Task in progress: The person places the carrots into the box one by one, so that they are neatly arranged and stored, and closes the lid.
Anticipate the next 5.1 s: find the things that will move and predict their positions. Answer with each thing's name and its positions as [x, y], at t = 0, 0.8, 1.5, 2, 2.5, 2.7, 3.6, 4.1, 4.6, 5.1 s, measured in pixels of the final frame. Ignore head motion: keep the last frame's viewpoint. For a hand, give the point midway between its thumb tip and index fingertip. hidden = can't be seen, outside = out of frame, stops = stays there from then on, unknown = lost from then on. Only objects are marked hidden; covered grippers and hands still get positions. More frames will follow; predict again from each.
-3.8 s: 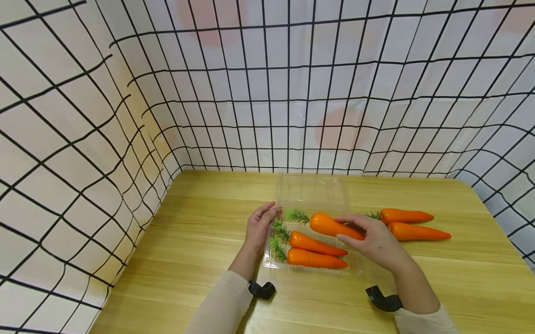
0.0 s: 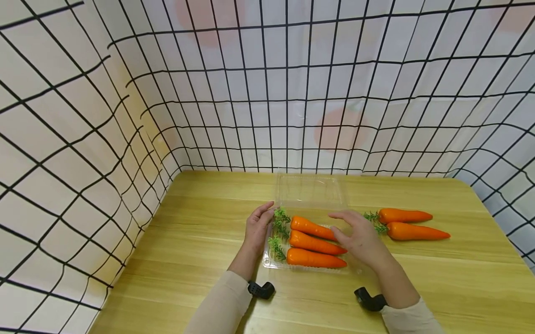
right hand: [333, 223] [366, 209] [395, 204] [414, 208] [409, 222] [408, 224] [404, 232] [405, 231] [403, 226] [400, 219]

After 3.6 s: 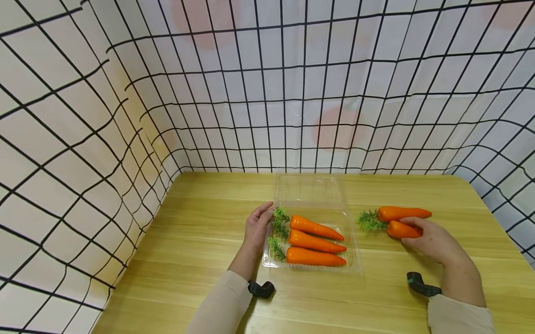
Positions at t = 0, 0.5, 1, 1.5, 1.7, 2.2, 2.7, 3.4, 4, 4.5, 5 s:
orange carrot with green leaves: [408, 231] [409, 230] [408, 226] [404, 221] [402, 219] [398, 218] [395, 218] [384, 219] [374, 219] [365, 220] [359, 223]
right hand: [403, 229] [404, 228] [401, 224] [398, 217] [397, 215] [393, 214] [388, 214] [379, 215] [372, 215] [363, 218] [357, 220]

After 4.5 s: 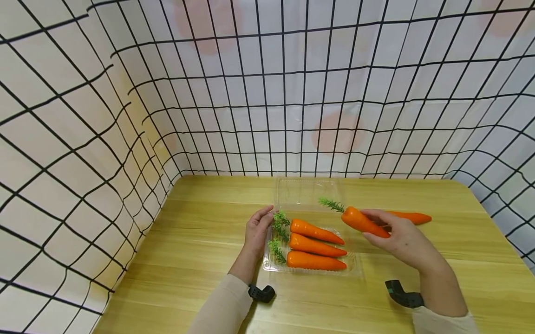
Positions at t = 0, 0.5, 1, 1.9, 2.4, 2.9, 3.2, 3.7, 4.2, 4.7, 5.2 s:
orange carrot with green leaves: [364, 223] [359, 225] [353, 227] [332, 238] [321, 242] [314, 245] stops
right hand: [363, 222] [357, 224] [352, 227] [333, 236] [323, 241] [314, 248] [311, 248] [310, 248] [312, 248] stops

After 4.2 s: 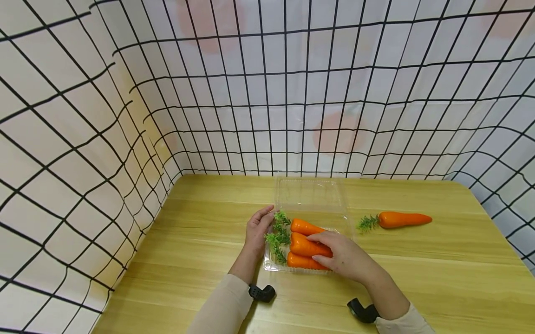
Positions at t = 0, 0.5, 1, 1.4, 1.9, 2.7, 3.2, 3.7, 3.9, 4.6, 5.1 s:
right hand: [313, 248] [313, 247] [315, 246] [326, 236] [345, 226] [377, 214] [388, 212] [390, 213] [389, 216] [393, 220] [393, 223]

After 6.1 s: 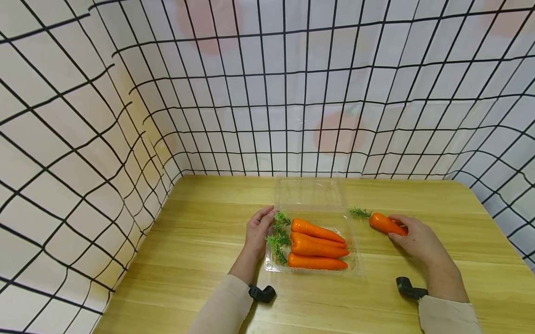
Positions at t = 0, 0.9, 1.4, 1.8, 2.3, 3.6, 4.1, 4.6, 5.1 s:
orange carrot with green leaves: [391, 225] [392, 217] [392, 213] [388, 212] [379, 211] [353, 219] [343, 222] [334, 223] [325, 221]
right hand: [391, 226] [391, 217] [393, 213] [389, 211] [382, 212] [353, 218] [343, 222] [336, 222] [327, 220]

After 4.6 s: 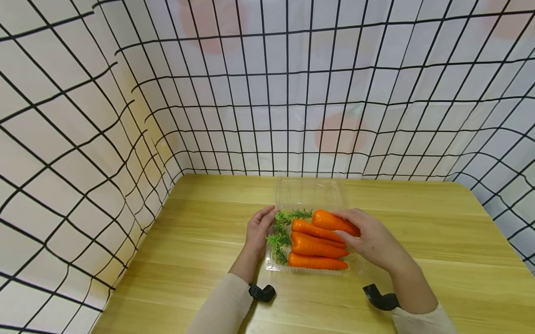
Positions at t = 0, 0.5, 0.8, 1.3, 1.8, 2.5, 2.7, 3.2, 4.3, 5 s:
orange carrot with green leaves: [335, 223] [326, 221] [324, 220] [331, 216] [325, 219] [319, 230] stops
right hand: [337, 222] [327, 220] [325, 220] [333, 216] [327, 219] [323, 230] [322, 229] [318, 230] [317, 230] [325, 224]

